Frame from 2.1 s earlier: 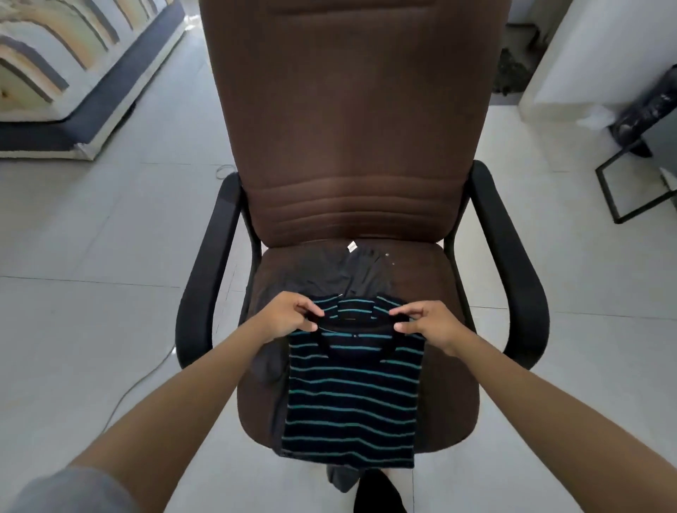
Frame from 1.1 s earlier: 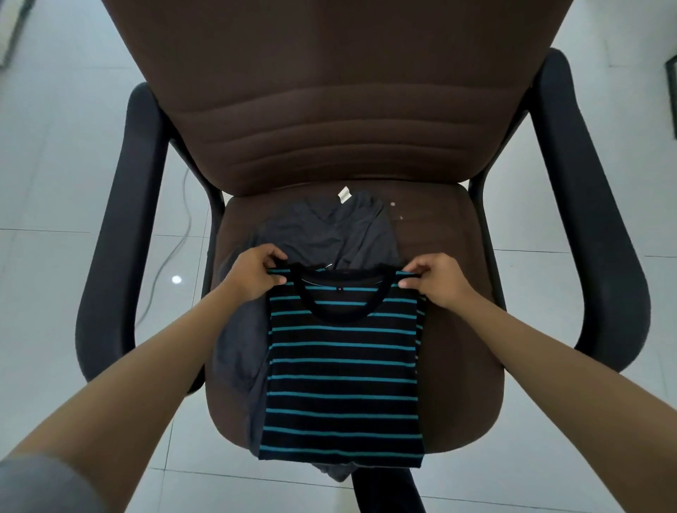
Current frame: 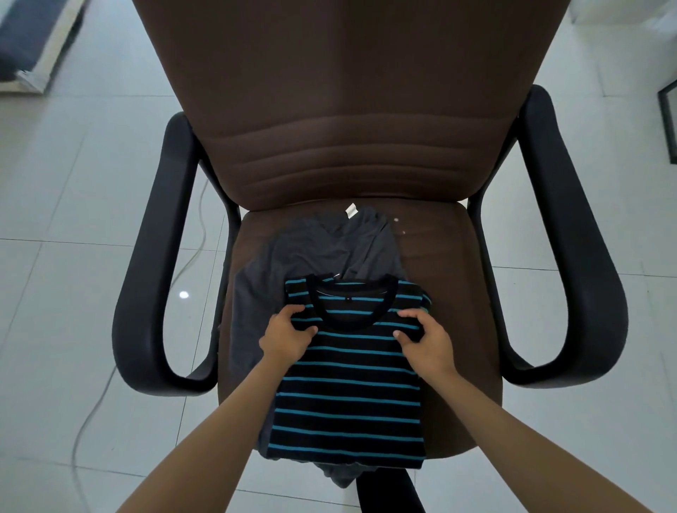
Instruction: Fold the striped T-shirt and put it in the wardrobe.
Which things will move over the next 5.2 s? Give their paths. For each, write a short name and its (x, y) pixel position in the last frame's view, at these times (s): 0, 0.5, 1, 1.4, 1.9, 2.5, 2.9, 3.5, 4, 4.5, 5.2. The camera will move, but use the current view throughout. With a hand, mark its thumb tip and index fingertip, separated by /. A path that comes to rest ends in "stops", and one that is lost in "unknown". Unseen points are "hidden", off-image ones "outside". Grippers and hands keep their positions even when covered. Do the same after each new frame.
black T-shirt with teal stripes: (350, 374) (348, 374) (335, 386) outside hidden hidden hidden hidden hidden hidden hidden
left hand: (319, 326)/(305, 307) (306, 328)/(306, 312) (272, 356)/(274, 321) outside unknown
right hand: (394, 331)/(397, 313) (389, 325)/(395, 294) (378, 329)/(378, 288) (228, 454)/(177, 387) unknown

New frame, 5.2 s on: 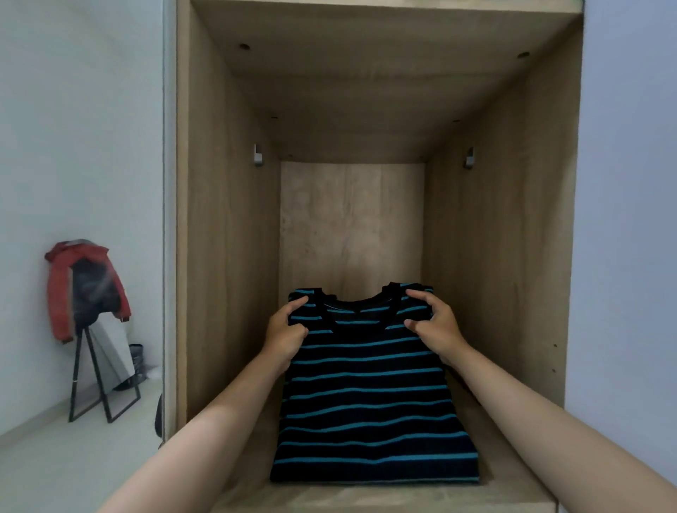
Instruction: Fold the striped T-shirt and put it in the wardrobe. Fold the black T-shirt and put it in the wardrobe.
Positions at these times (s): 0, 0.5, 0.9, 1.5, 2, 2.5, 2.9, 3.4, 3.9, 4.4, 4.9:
black T-shirt with teal stripes: (367, 388) (365, 406) (356, 408) (360, 409) (354, 413) (335, 413) (335, 413) hidden hidden hidden hidden
left hand: (306, 332)/(307, 298) (346, 347)/(336, 326) (341, 377)/(329, 356) (343, 429)/(328, 402) (339, 463)/(331, 446) outside/(345, 472) unknown
right hand: (404, 321)/(403, 292) (373, 344)/(380, 322) (367, 379)/(376, 356) (377, 422)/(387, 400) (404, 443)/(408, 426) outside/(512, 492) unknown

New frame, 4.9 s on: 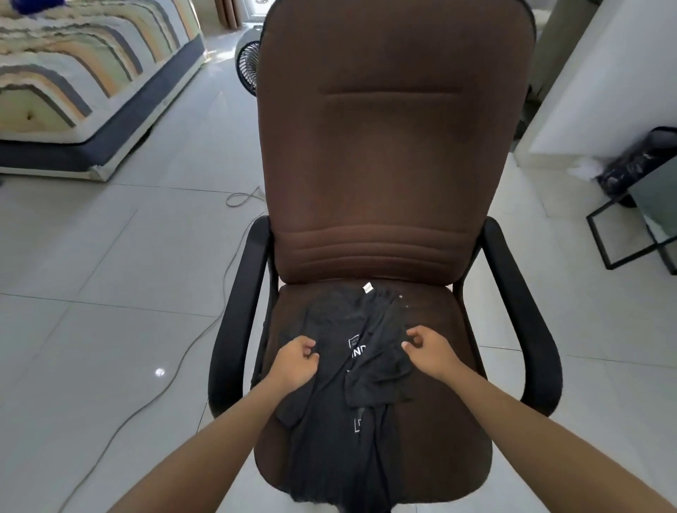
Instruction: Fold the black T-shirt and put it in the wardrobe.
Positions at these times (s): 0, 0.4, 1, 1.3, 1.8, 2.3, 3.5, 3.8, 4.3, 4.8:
black T-shirt with Indonesia print: (343, 393) (343, 393) (344, 375) (343, 374) (339, 400) (358, 500) outside outside outside hidden
left hand: (316, 356)/(313, 346) (327, 316)/(324, 311) (322, 314)/(333, 308) (327, 308)/(335, 304) (297, 318)/(314, 311) (271, 346)/(301, 341) (312, 315)/(354, 320) (358, 310)/(387, 316) unknown
right hand: (403, 344)/(407, 334) (392, 305)/(395, 303) (388, 308)/(382, 294) (385, 308)/(388, 297) (402, 335)/(395, 314) (464, 392)/(473, 378) outside outside outside unknown

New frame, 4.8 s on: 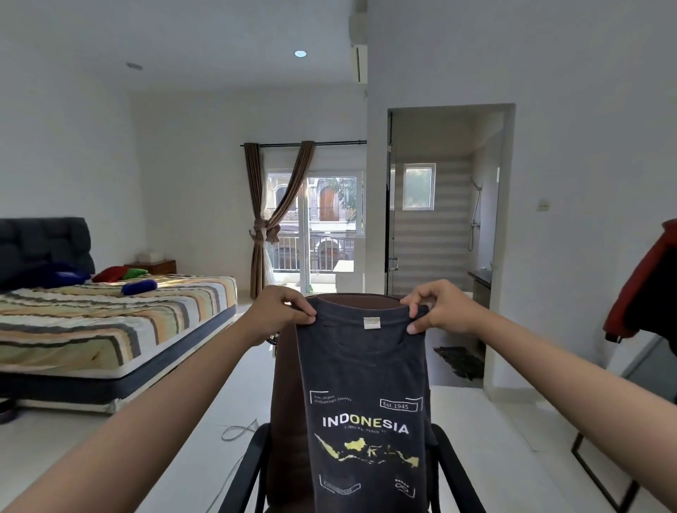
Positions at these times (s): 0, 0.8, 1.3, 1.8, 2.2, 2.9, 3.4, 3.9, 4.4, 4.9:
black T-shirt with Indonesia print: (367, 439) (354, 461) (340, 466) (343, 464) (349, 461) (346, 462) (351, 471) (347, 469) (354, 448) (350, 464)
left hand: (312, 320)/(315, 314) (314, 354)/(308, 343) (304, 347)/(308, 341) (293, 348)/(293, 344) (285, 351)/(290, 346) (285, 359)/(291, 357) (285, 361)/(292, 359) (285, 356)/(288, 358) (296, 347)/(295, 343) (289, 352)/(299, 347)
right hand: (410, 334)/(413, 319) (397, 364)/(406, 355) (396, 386)/(392, 375) (413, 378)/(414, 370) (426, 363)/(422, 359) (411, 366)/(411, 362) (415, 371)/(415, 366) (410, 372)/(409, 365) (402, 347)/(423, 343) (408, 362)/(411, 350)

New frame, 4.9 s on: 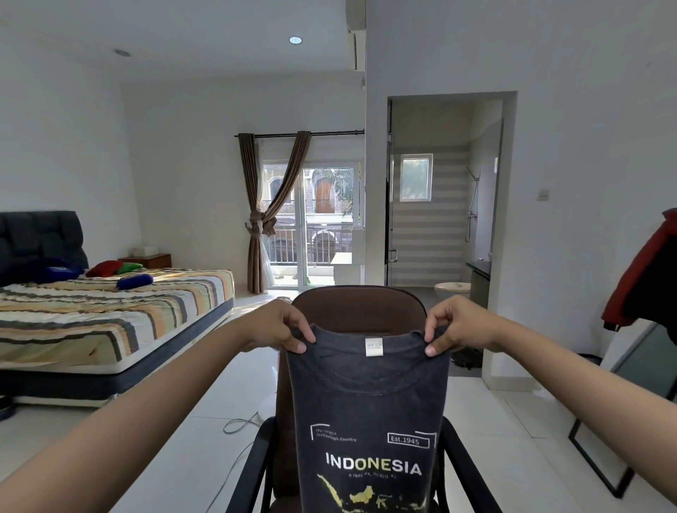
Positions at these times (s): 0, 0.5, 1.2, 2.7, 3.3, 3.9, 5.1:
black T-shirt with Indonesia print: (370, 460) (358, 461) (332, 445) (368, 419) outside outside outside
left hand: (303, 347)/(313, 341) (307, 354)/(307, 346) (294, 351)/(288, 342) (327, 367)/(331, 360) outside outside outside
right hand: (426, 355)/(429, 343) (412, 357)/(415, 350) (387, 368)/(386, 359) (403, 367)/(399, 363) outside outside outside

